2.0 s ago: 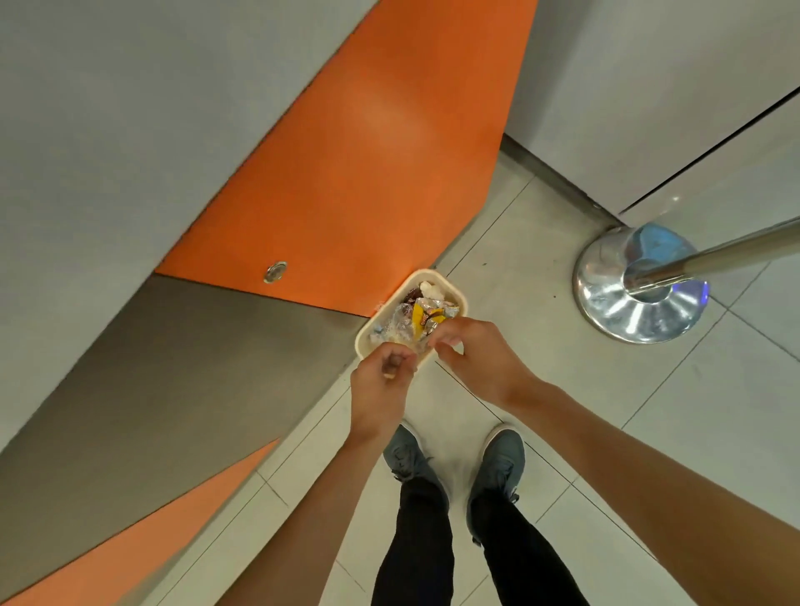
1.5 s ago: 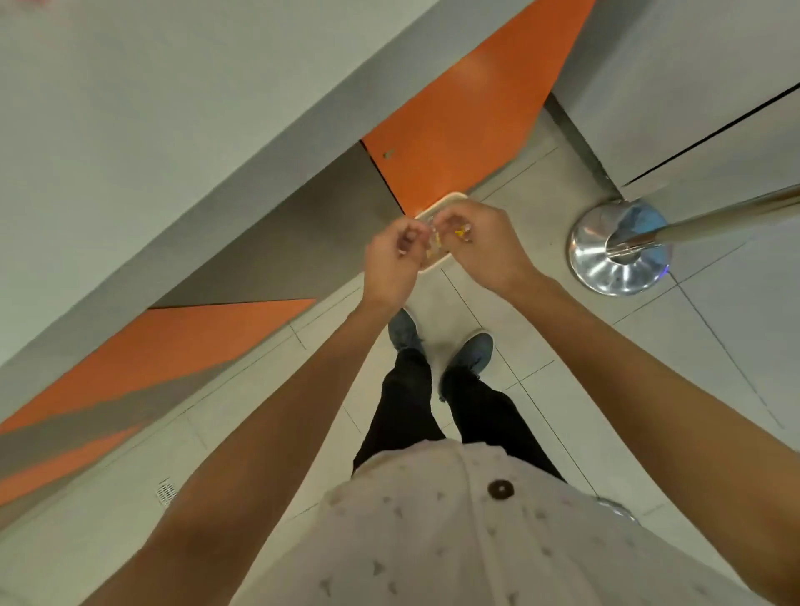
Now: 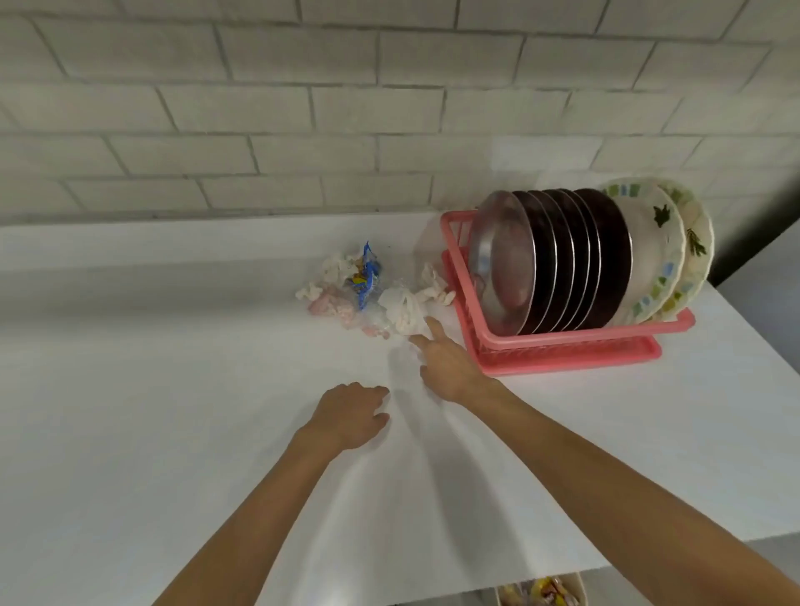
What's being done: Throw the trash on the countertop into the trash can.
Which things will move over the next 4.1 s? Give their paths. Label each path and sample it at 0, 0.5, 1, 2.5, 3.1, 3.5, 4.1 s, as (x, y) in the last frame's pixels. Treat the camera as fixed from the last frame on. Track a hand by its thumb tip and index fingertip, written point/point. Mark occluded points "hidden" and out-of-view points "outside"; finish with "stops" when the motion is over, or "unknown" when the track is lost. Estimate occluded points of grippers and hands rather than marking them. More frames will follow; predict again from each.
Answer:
crumpled white tissue: (401, 309) (417, 353) (440, 365) (456, 395) (511, 449) (650, 572) outside
crumpled off-white tissue: (435, 287) (435, 287) (442, 288) (421, 374) (474, 431) (571, 548) outside
left hand: (388, 410)/(385, 388) (380, 379)/(386, 373) (443, 294)/(435, 268) (421, 369)/(425, 378) (481, 402)/(486, 427) (589, 508)/(605, 549) outside
right hand: (433, 367)/(412, 336) (416, 362)/(419, 353) (442, 372)/(444, 362) (454, 388)/(455, 406) (507, 427)/(509, 457) (613, 528)/(642, 587) outside

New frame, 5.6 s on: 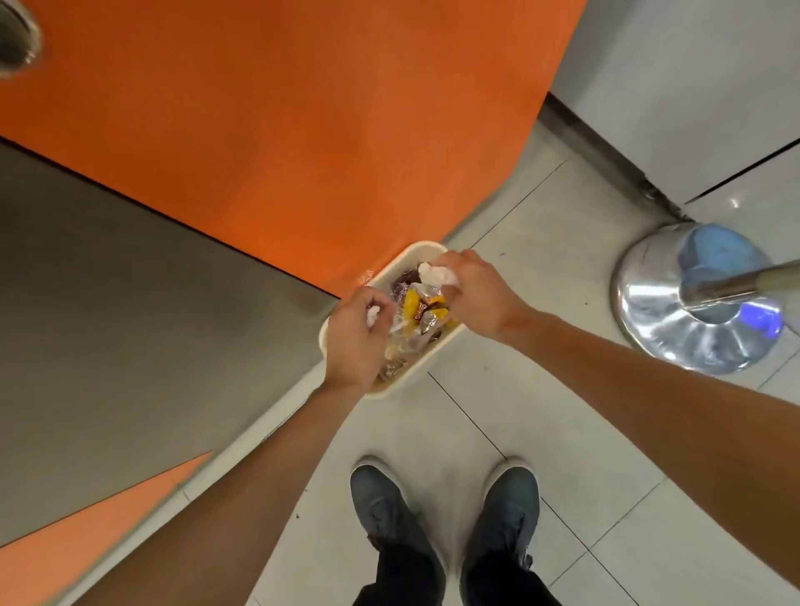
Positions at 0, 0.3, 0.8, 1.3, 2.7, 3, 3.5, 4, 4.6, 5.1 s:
crumpled white tissue: (438, 275) (423, 267) (430, 277) (430, 277) (430, 277) (430, 277) (430, 277) (430, 277) (430, 277) hidden
crumpled off-white tissue: (374, 314) (391, 311) (361, 339) (361, 339) (361, 339) (361, 339) (361, 339) (361, 339) (361, 339) hidden
left hand: (388, 309)/(392, 310) (408, 313)/(400, 302) (403, 346)/(399, 313) (417, 332)/(400, 303) (404, 365)/(430, 304) (439, 390)/(511, 232) unknown
right hand: (450, 287)/(434, 264) (418, 287)/(413, 256) (426, 331)/(416, 309) (432, 325)/(431, 326) (484, 319)/(465, 316) outside/(679, 259) unknown

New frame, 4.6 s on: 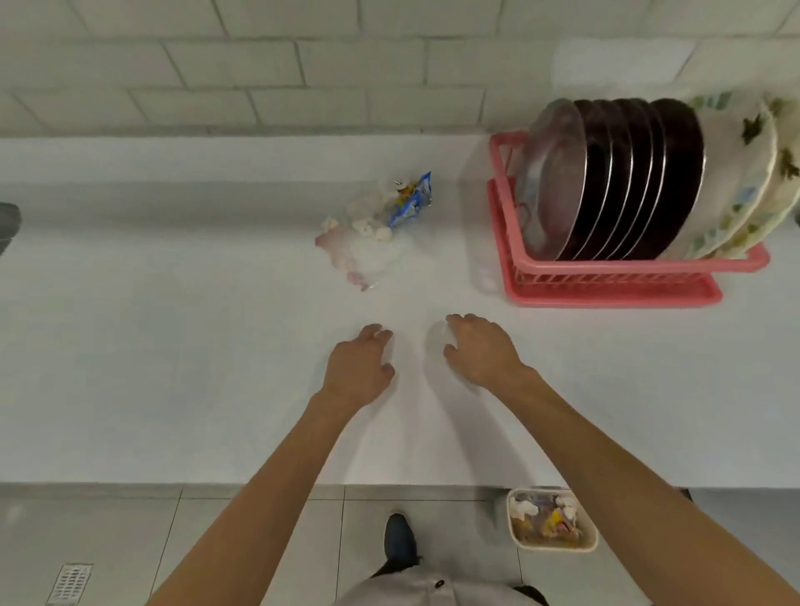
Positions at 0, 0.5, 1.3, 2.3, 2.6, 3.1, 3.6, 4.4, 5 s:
clear and pink plastic wrapper: (354, 255) (347, 258) (413, 290) (430, 304) (417, 301) (435, 307) hidden hidden (429, 332)
small white tissue wad: (329, 225) (329, 225) (329, 225) (329, 225) (329, 225) (329, 225) (329, 225) (337, 225) (372, 301)
left hand: (389, 361)/(387, 327) (401, 277)/(392, 214) (401, 273)/(408, 275) (427, 294)/(431, 273) (409, 296)/(421, 288) (391, 296)/(401, 295) (384, 271)/(393, 241) (345, 235)/(336, 217) (391, 305)/(379, 313)
right hand: (452, 344)/(454, 327) (452, 335)/(459, 326) (399, 293)/(420, 258) (429, 265)/(415, 289) (401, 263)/(411, 258) (412, 280)/(433, 298) (418, 284)/(439, 312) (410, 309)/(427, 326) (431, 334)/(437, 338)

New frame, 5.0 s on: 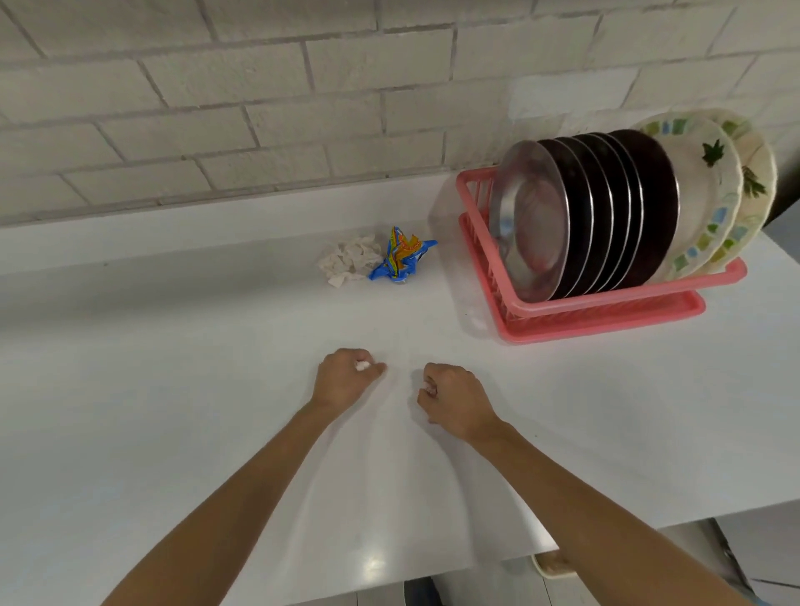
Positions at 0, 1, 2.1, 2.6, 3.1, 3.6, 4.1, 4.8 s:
clear and pink plastic wrapper: (429, 389) outside (638, 581) (590, 537) (588, 537) (571, 549) (587, 551) (574, 545)
small white tissue wad: (362, 365) outside (587, 546) (554, 534) (543, 535) stops
left hand: (383, 365)/(372, 378) outside (593, 563)/(593, 552) (554, 550)/(560, 529) (587, 564)/(589, 539) (578, 550)/(574, 539) (590, 546)/(588, 533) (647, 574)/(665, 573)
right hand: (431, 392)/(439, 396) outside (632, 573)/(637, 566) (578, 535)/(588, 517) (595, 554)/(587, 542) (612, 558)/(595, 547) (633, 563)/(622, 556) (682, 602)/(669, 588)

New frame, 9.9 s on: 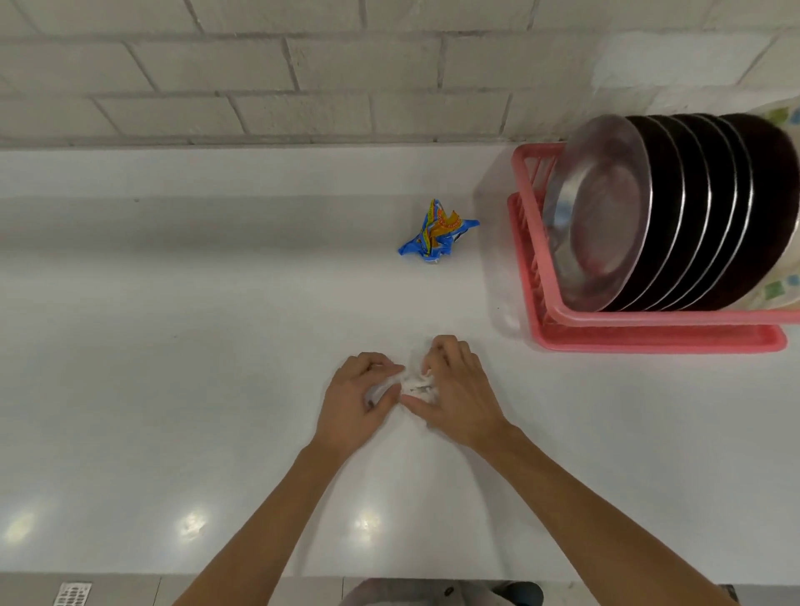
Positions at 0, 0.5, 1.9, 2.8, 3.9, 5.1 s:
large crumpled white tissue: (411, 385) (439, 351) (517, 358) (721, 579) outside (581, 551)
blue and orange snack wrapper: (436, 234) (436, 234) (441, 270) (591, 504) outside (559, 546)
left hand: (400, 384)/(403, 368) (409, 379)/(410, 368) (443, 274)/(446, 271) (604, 494)/(598, 512) outside (561, 550)/(562, 536)
right hand: (404, 393)/(428, 374) (445, 331)/(452, 351) (502, 354)/(494, 361) (701, 524)/(682, 535) outside (570, 547)/(574, 527)

